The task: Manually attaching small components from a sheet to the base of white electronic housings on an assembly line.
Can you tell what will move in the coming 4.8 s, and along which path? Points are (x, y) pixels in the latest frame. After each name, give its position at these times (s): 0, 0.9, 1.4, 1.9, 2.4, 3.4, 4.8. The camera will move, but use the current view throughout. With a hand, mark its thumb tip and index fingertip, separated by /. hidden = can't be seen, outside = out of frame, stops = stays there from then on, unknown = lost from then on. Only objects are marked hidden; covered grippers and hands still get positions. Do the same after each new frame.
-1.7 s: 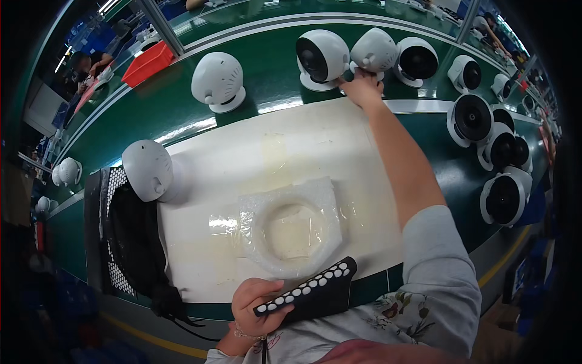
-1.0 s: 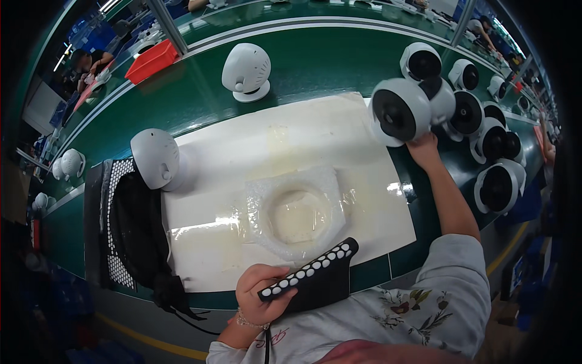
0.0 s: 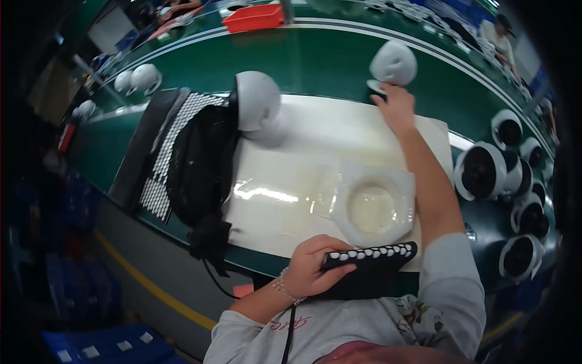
black sheet of adhesive pads: (368, 268) (365, 270) (363, 271) (364, 273) (368, 271) (382, 268) (368, 273)
white fan housing with black grille: (392, 68) (396, 211) (396, 211) (396, 211) (396, 211) (395, 207) (391, 204)
left hand: (349, 263)/(347, 251) (337, 275)/(329, 254) (342, 266)/(333, 261) (349, 269)/(340, 266) (351, 268)/(343, 266) (361, 265)/(364, 251) (362, 259)/(361, 249)
right hand: (375, 96)/(382, 86) (426, 244)/(438, 203) (399, 258)/(403, 247) (393, 264)/(403, 257) (389, 261)/(398, 248) (427, 189)/(459, 143) (391, 251)/(396, 233)

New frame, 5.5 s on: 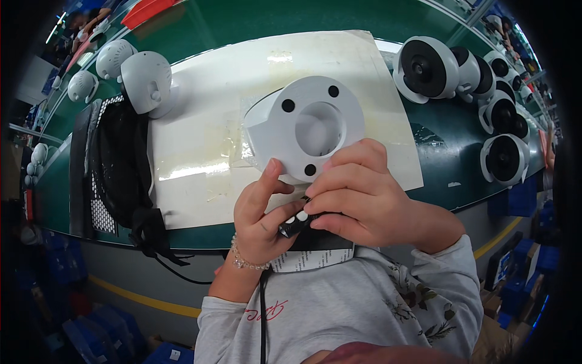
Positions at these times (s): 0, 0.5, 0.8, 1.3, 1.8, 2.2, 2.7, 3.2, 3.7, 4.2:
black sheet of adhesive pads: (316, 232) (327, 214) (327, 214) (327, 208) (270, 218) (250, 217) (240, 209) (250, 227) (294, 220) (299, 222)
white fan housing with black grille: (306, 128) (304, 127) (304, 128) (306, 131) (296, 32) outside outside stops
white fan housing with black grille: (115, 58) (115, 58) (115, 58) (115, 58) (115, 58) (115, 58) (133, 31) (243, 69) (300, 121) (300, 121)
left hand: (301, 210)/(297, 199) (304, 205)/(299, 196) (305, 206)/(297, 195) (304, 208)/(297, 196) (250, 232)/(232, 220) (228, 230)/(217, 220) (227, 219)/(216, 201) (230, 238)/(218, 233) (262, 230)/(248, 212) (274, 221)/(256, 217)
right hand: (322, 223)/(319, 208) (357, 159)/(366, 151) (359, 154)/(359, 147) (375, 141)/(367, 98) outside (295, 20)/(302, 18) (184, 53)/(180, 46) (331, 31)/(322, 7) (348, 213)/(345, 161) (344, 206)/(340, 183)

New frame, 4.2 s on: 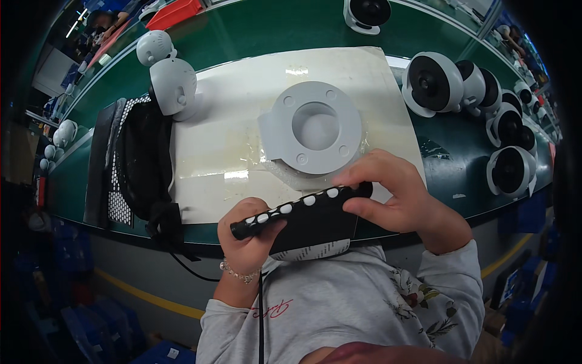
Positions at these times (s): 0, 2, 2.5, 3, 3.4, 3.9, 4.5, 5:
black sheet of adhesive pads: (307, 220) (322, 215) (332, 211) (329, 213) (330, 215) (329, 217) (326, 219) (320, 219)
white fan housing with black grille: (311, 129) (311, 129) (310, 134) (297, 134) (296, 135) (292, 137) (294, 135) (302, 136)
left hand: (285, 220)/(269, 214) (297, 221)/(291, 211) (301, 215)/(300, 199) (301, 218)/(304, 202) (303, 218)/(303, 201) (302, 217)/(303, 202) (306, 207)/(298, 199) (307, 205)/(299, 196)
right hand: (349, 208)/(345, 185) (364, 188)/(361, 160) (349, 109)/(319, 66) (309, 109)/(283, 65) (316, 120)/(297, 63) (325, 123)/(298, 82) (325, 167)/(326, 166) (329, 195)/(328, 169)

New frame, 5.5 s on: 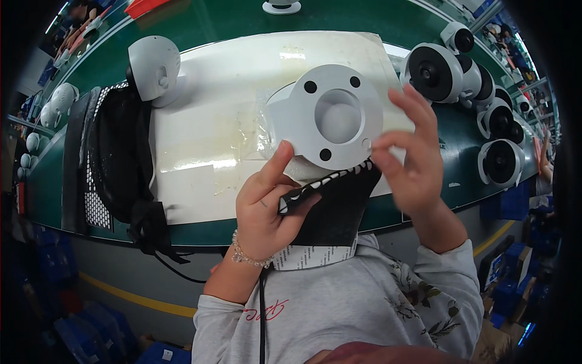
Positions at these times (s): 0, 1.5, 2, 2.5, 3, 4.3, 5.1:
black sheet of adhesive pads: (333, 209) (334, 211) (333, 206) (330, 211) (321, 213) (325, 218) (341, 202)
white fan housing with black grille: (326, 119) outside (460, 37) stops
white fan housing with black grille: (282, 5) (282, 5) outside (367, 99) (326, 121) stops
left hand: (310, 198)/(296, 194) (298, 235)/(304, 213) (302, 219)/(297, 205) (304, 215)/(295, 205) (297, 210)/(282, 205) (315, 208)/(305, 201) (319, 198)/(305, 190)
right hand: (376, 151)/(379, 144) (279, 33)/(283, 28) (346, 25)/(346, 17) (394, 61)/(372, 46) (356, 204)/(348, 161) (336, 215)/(354, 231) (374, 93)/(384, 26)

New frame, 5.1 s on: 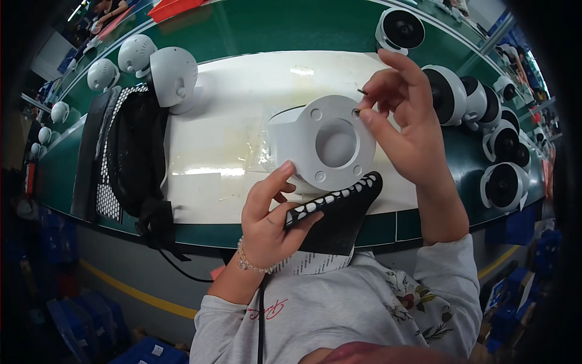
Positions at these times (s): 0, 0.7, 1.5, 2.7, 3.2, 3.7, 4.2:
black sheet of adhesive pads: (333, 217) (332, 217) (328, 222) (322, 223) (329, 222) (318, 224) (287, 216)
white fan housing with black grille: (323, 143) (321, 144) (316, 144) (323, 139) (324, 140) (322, 124) (343, 16)
left hand: (313, 212)/(299, 203) (309, 211)/(296, 202) (308, 209)/(297, 196) (315, 212)/(301, 199) (310, 204)/(301, 191) (294, 235)/(279, 218) (260, 226)/(248, 215)
right hand: (368, 116)/(378, 51) (365, 138)/(355, 89) (346, 147)/(327, 116) (340, 209)/(346, 208) (375, 176)/(371, 163) (338, 94)/(329, 73) (335, 44)/(339, 46)

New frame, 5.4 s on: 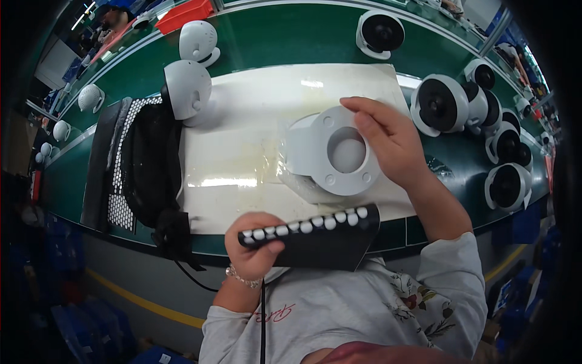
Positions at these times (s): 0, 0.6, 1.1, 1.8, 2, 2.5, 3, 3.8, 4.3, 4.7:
black sheet of adhesive pads: (318, 237) (318, 226) (323, 227) (332, 227) (342, 226) (339, 223) (336, 225) (336, 232) (337, 231) (340, 227)
left hand: (285, 244)/(275, 227) (287, 229)/(266, 216) (293, 232)/(277, 224) (309, 229)/(297, 226) (324, 225)/(311, 217) (318, 220)/(308, 213) (321, 218)/(309, 212) (324, 227)/(314, 215) (325, 229)/(315, 215) (322, 217)/(314, 209)
right hand: (360, 118)/(348, 100) (364, 214)/(358, 170) (371, 189)/(380, 182) (379, 163)/(404, 108) (375, 129)/(391, 68) (378, 150)/(381, 114) (350, 142)/(335, 99) (354, 202)/(353, 180) (363, 216)/(372, 210) (374, 185)/(376, 175)

